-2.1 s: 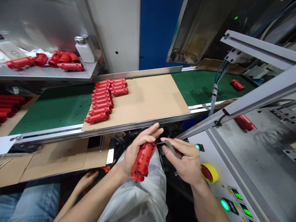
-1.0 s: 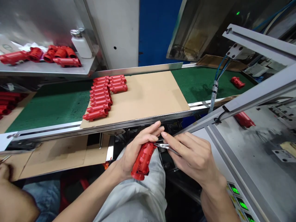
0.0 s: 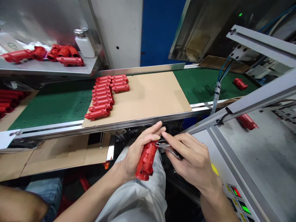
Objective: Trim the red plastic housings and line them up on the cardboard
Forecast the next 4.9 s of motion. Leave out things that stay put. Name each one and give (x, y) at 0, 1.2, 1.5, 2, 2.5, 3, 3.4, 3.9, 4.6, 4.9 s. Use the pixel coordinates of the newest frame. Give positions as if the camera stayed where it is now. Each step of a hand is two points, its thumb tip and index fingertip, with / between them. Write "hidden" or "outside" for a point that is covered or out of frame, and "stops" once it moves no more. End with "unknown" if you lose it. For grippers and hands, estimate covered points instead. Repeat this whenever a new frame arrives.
red plastic housing: (147, 160) (138, 160) (137, 164) (137, 163) (136, 164) (135, 170) (136, 171) stops
small metal cutters: (168, 148) (161, 146) (158, 148) (157, 148) (161, 149) (158, 153) (159, 154) (159, 155) (159, 156) (162, 155)
left hand: (152, 147)/(158, 139) (146, 147)/(149, 138) (143, 151)/(148, 140) (145, 151)/(149, 141) (144, 150)/(146, 140) (143, 157)/(147, 145) (142, 157)/(147, 147) (142, 159)/(148, 149) (143, 158)/(146, 149) (142, 156)/(146, 149)
right hand: (169, 147)/(162, 134) (163, 145)/(156, 133) (163, 147)/(153, 134) (161, 148)/(152, 136) (161, 147)/(155, 135) (162, 152)/(154, 138) (162, 152)/(154, 141) (163, 154)/(155, 142) (159, 155)/(152, 144) (162, 155)/(157, 144)

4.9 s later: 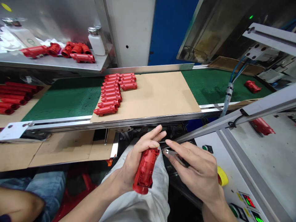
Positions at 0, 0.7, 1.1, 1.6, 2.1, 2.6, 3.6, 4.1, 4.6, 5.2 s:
red plastic housing: (146, 171) (146, 173) (147, 174) (147, 175) (150, 172) (149, 171) (158, 153) (155, 158) (153, 163) (154, 164)
small metal cutters: (173, 154) (172, 156) (177, 146) (172, 158) (172, 159) (173, 155) (183, 151) (178, 155) (171, 158) (173, 159)
right hand: (172, 154)/(168, 143) (176, 155)/(167, 140) (174, 150)/(170, 138) (174, 155)/(166, 141) (172, 157)/(165, 143) (169, 154)/(164, 144) (176, 149)/(169, 152) (166, 157)/(161, 153) (157, 160)/(152, 157) (159, 159)/(155, 159)

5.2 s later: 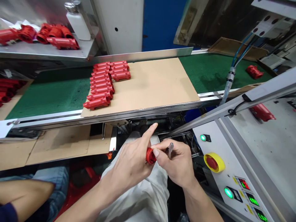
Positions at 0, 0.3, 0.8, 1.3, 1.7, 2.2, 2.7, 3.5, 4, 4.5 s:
red plastic housing: (151, 156) (152, 152) (155, 148) (152, 148) (154, 151) (155, 153) (155, 152) stops
small metal cutters: (170, 150) (177, 155) (171, 150) (185, 149) (169, 152) (165, 149) stops
left hand: (148, 153)/(156, 124) (146, 150)/(153, 124) (149, 141)/(155, 128) (149, 149)/(158, 134) (156, 153)/(162, 135) (156, 154)/(163, 138) (155, 153)/(161, 136) (156, 156)/(161, 137) (156, 157)/(165, 139) (156, 156)/(162, 136)
right hand: (156, 151)/(151, 152) (162, 154)/(159, 154) (156, 149)/(156, 155) (170, 148)/(169, 149) (168, 149)/(167, 134) (169, 147)/(166, 131) (168, 147)/(166, 133) (174, 145)/(169, 133) (167, 148)/(165, 138) (163, 148)/(162, 142)

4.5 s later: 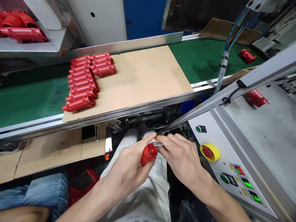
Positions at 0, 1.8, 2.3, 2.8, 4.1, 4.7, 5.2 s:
red plastic housing: (149, 154) hidden hidden (105, 76) stops
red plastic housing: (247, 56) hidden hidden hidden (155, 142) (151, 137) (137, 127)
small metal cutters: (159, 145) hidden hidden (187, 140) (191, 140) (170, 152) (177, 126)
left hand: (150, 155)/(155, 134) (216, 46)/(217, 43) unknown

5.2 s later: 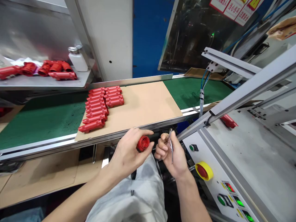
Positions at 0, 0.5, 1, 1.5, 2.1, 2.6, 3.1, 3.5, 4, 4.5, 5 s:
red plastic housing: (143, 144) (137, 149) (140, 156) (135, 147) (139, 165) (141, 170) (139, 169) (139, 171) (141, 174) (142, 173) (143, 176)
small metal cutters: (171, 144) (164, 158) (160, 157) (163, 157) (161, 163) (160, 164) (157, 161) (188, 164) (163, 165) stops
left hand: (149, 142)/(152, 136) (144, 143)/(141, 141) (144, 153)/(146, 151) (139, 153)/(131, 147) (143, 163)/(138, 180) (148, 176)/(144, 185) (143, 168)/(136, 183) (143, 169)/(136, 186) (148, 174)/(140, 192) (147, 180)/(141, 195) (151, 188)/(143, 198)
right hand: (167, 136)/(160, 142) (161, 160)/(159, 137) (159, 157)/(153, 140) (161, 159)/(156, 141) (161, 165)/(155, 149) (161, 164)/(157, 150) (161, 162)/(157, 151) (173, 162)/(173, 150) (167, 165)/(161, 151) (165, 166)/(159, 153) (166, 166)/(159, 155)

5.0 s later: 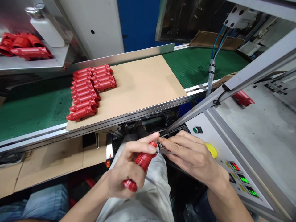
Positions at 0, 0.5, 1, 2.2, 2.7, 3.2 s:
red plastic housing: (141, 164) (127, 156) (113, 95) hidden hidden hidden
small metal cutters: (163, 150) (179, 124) (151, 97) hidden hidden hidden
left hand: (151, 176)/(142, 187) (135, 157)/(127, 160) (108, 96)/(112, 86) unknown
right hand: (168, 152)/(159, 141) (174, 130)/(169, 123) (148, 101)/(148, 94) outside outside outside

